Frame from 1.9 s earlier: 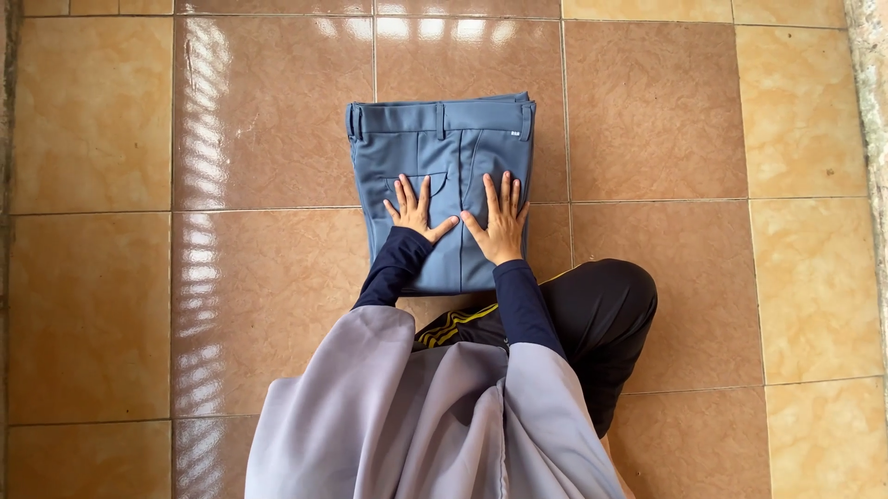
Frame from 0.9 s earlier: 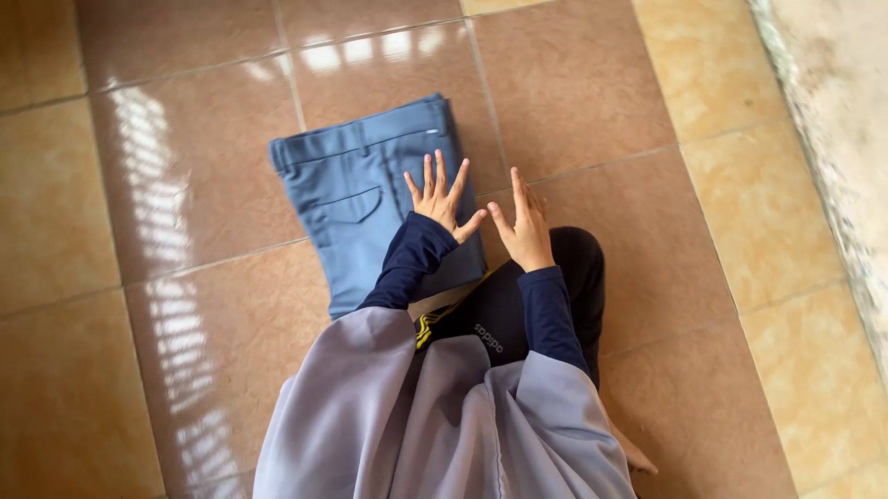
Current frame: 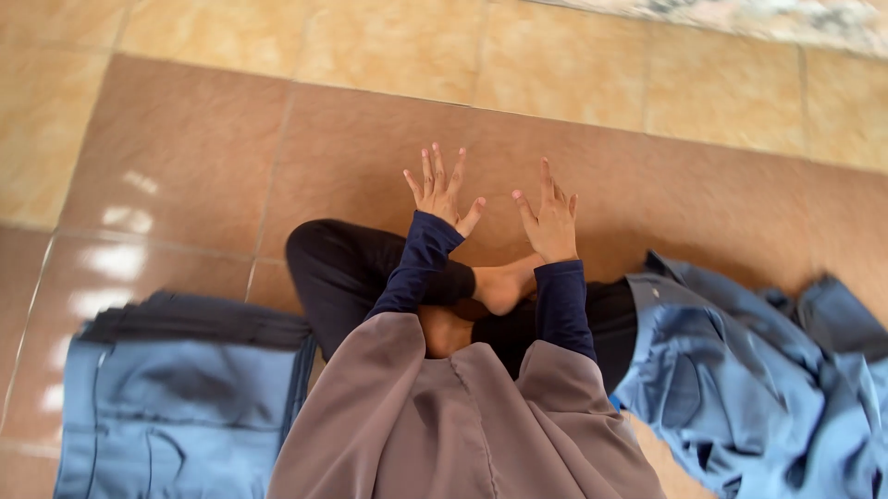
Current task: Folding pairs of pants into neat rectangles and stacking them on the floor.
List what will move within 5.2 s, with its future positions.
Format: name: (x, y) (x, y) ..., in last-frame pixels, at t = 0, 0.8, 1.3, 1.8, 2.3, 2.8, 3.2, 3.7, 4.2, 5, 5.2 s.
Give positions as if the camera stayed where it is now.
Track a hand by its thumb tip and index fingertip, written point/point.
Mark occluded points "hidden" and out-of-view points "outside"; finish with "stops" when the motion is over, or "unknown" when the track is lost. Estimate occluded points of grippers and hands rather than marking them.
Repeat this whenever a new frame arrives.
blue-gray pair of pants: (728, 377) (728, 377) (715, 371) (722, 368) (757, 381) (692, 340) (700, 342) (625, 248) (505, 181) (503, 163) (521, 171)
left hand: (485, 201)/(463, 152) (703, 359)/(738, 314) (660, 383)/(682, 371) (587, 301)/(600, 298) (561, 294)/(570, 299) (621, 283)/(630, 295) (611, 277)/(611, 289) (550, 203)/(533, 199) (436, 182)/(394, 161) (413, 152)/(415, 136) (490, 186)/(483, 185)
right hand: (515, 193)/(545, 159) (764, 362)/(819, 374) (737, 418)/(810, 456) (717, 407)/(717, 398) (731, 428)/(740, 413) (723, 399)/(772, 404) (725, 394)/(765, 403) (682, 299)/(706, 296) (579, 222)/(587, 218) (590, 227)/(586, 228) (628, 208)/(625, 199)

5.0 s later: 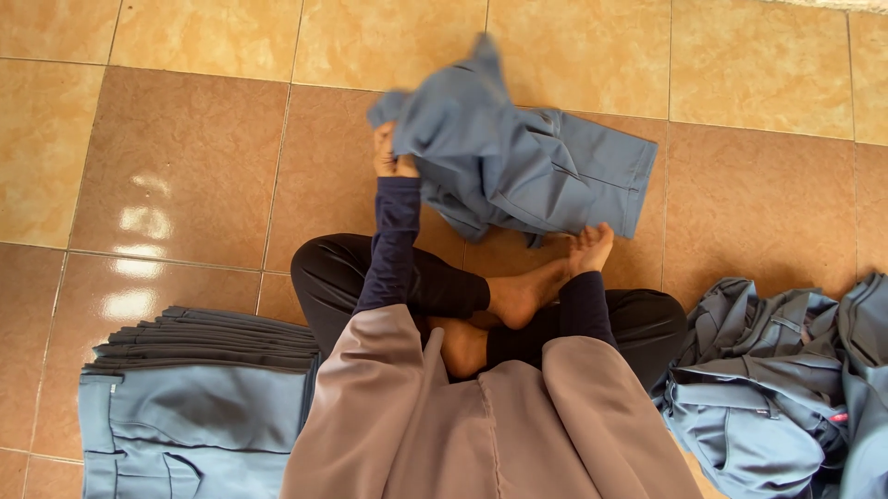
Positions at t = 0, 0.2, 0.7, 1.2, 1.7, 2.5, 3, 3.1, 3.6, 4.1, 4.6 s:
blue-gray pair of pants: (506, 159) (526, 168) (518, 179) (510, 185) (495, 198) (503, 197) (504, 198) (503, 199) (495, 199) (497, 195) (500, 188)
left hand: (410, 154)/(411, 136) (492, 187)/(484, 186) (478, 215)/(459, 198) (428, 194)/(442, 195) (411, 186)/(416, 182) (430, 183)/(391, 141) (432, 187)/(377, 153) (421, 188)/(381, 163) (435, 226)/(421, 199) (426, 206)/(415, 194) (398, 173)/(374, 142)
right hand: (603, 222)/(599, 223) (642, 204)/(639, 193) (488, 237)/(500, 214) (470, 260)/(467, 237) (547, 195)/(544, 177) (597, 182)/(600, 159) (637, 178)/(636, 147) (628, 184)/(625, 153) (490, 246)/(480, 212) (476, 235)/(486, 220) (639, 148)/(638, 146)

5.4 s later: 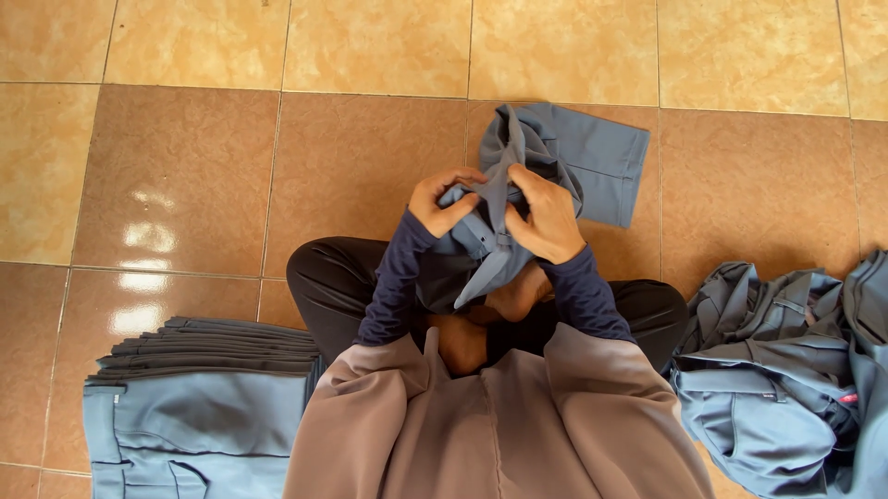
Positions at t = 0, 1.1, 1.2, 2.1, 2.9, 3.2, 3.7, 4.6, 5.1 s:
blue-gray pair of pants: (506, 194) (506, 180) (501, 177) (494, 176) (448, 164) (429, 179) (437, 157) (423, 188) (458, 127)
left hand: (479, 194)/(481, 174) (392, 164)/(376, 161) (413, 166)/(392, 163) (442, 166)/(427, 176) (292, 148)/(284, 175) (289, 162)/(277, 188) (239, 146)/(231, 139) (233, 129)/(222, 120) (228, 141)/(228, 122)
right hand: (506, 204)/(504, 191) (640, 131)/(646, 136) (593, 133)/(615, 129) (480, 172)/(486, 128) (519, 189)/(553, 144) (491, 204)/(500, 178) (616, 152)/(631, 154) (546, 208)/(552, 213) (633, 195)/(647, 184)

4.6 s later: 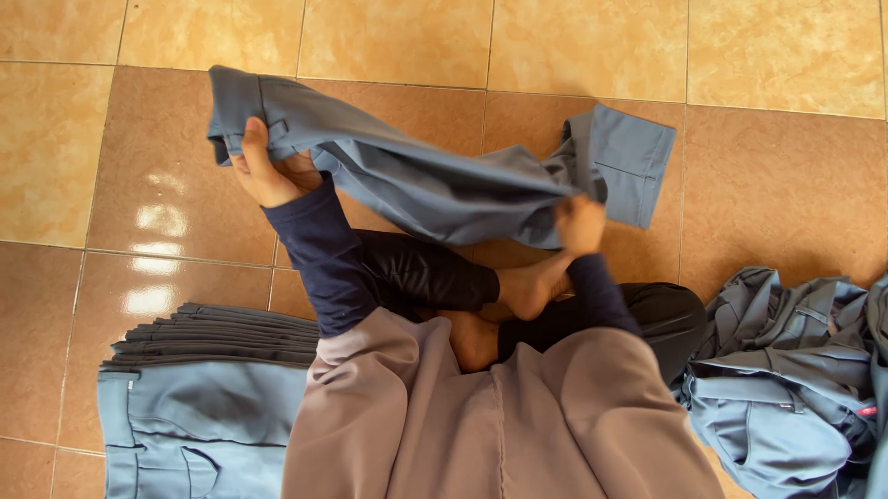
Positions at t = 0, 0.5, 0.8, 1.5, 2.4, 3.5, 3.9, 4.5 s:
blue-gray pair of pants: (437, 180) (476, 118) (497, 158) (512, 173) (396, 167) (437, 67) (453, 148) (453, 148)
left hand: (248, 116)/(236, 106) (242, 127)/(241, 107) (336, 170)/(315, 176) (427, 153)/(440, 133) (306, 108)/(304, 73) (247, 89)/(237, 65) (348, 189)/(337, 177) (402, 206)/(391, 192)
right hand: (561, 204)/(567, 209) (655, 195)/(671, 184) (566, 218)/(567, 219) (557, 213)/(564, 213) (538, 214)/(547, 203) (690, 142)/(694, 120) (605, 227)/(614, 207) (656, 224)/(649, 224)

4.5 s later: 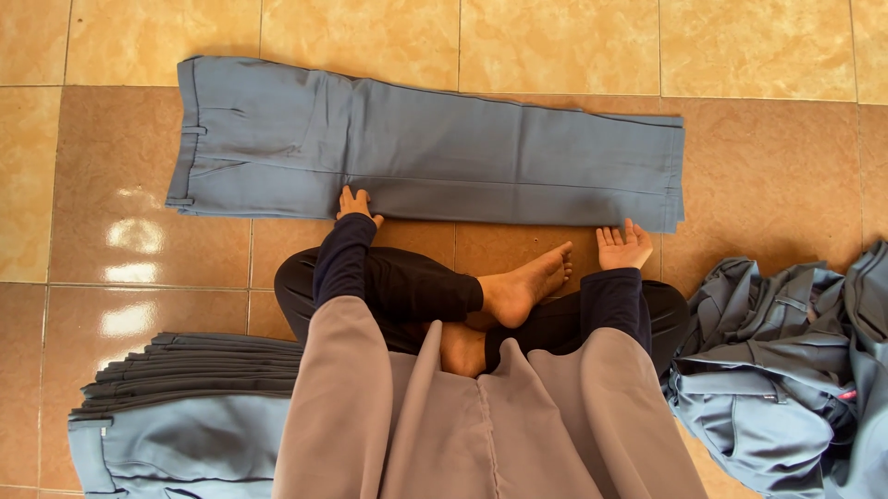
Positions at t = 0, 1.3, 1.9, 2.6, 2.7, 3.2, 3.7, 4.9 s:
blue-gray pair of pants: (427, 152) (390, 165) (387, 168) (387, 168) (392, 169) (407, 166) (390, 166) (341, 156)
left hand: (379, 216)/(368, 202) (368, 223)/(331, 192) (372, 223)/(336, 190) (374, 221)/(342, 188) (376, 219)/(348, 186) (381, 215)/(372, 190) (401, 205)/(398, 201) (359, 196)/(362, 180)
right hand: (636, 225)/(629, 223) (644, 124)/(633, 115) (618, 223)/(613, 215) (611, 216)/(622, 217) (630, 212)/(641, 215) (635, 214)/(650, 215) (515, 204)/(524, 200) (483, 213)/(487, 203)

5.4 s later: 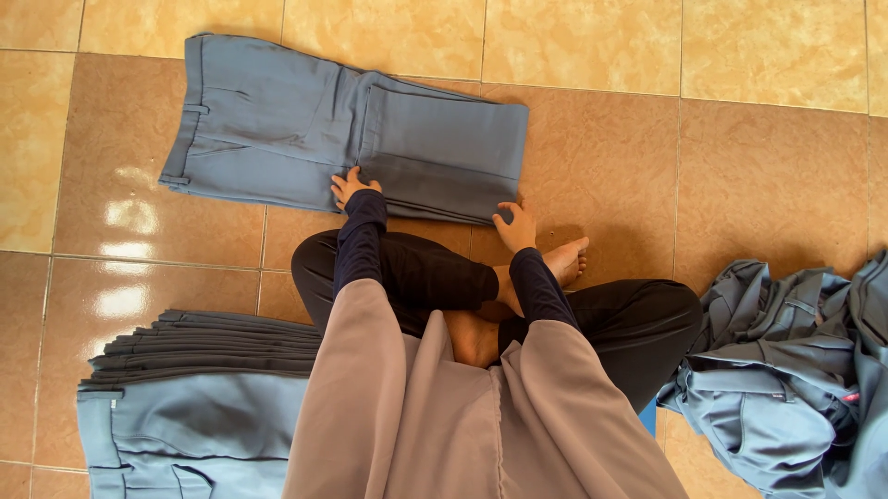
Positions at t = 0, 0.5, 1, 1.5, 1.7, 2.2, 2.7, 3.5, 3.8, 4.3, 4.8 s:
blue-gray pair of pants: (350, 139) (365, 140) (523, 161) (504, 160) (503, 160) (479, 157) (474, 158) (460, 156) (461, 154) (460, 119) (462, 120)
left hand: (367, 182)/(358, 168) (391, 178)/(374, 165) (393, 170)/(394, 167) (404, 183)/(404, 180) (406, 182)/(406, 180) (420, 166)/(430, 175) (415, 177)/(413, 165) (439, 209)/(430, 214) (444, 218)/(428, 202) (433, 192)/(415, 155) (458, 235)/(444, 209)
right hand: (493, 215)/(499, 207) (534, 207)/(530, 191) (709, 198)/(718, 171) (587, 182)/(595, 167) (551, 179)/(561, 173) (445, 185)/(448, 186) (428, 206)/(425, 196) (518, 211)/(525, 198) (520, 218)/(522, 209) (502, 212)/(495, 183) (498, 193)/(504, 197)

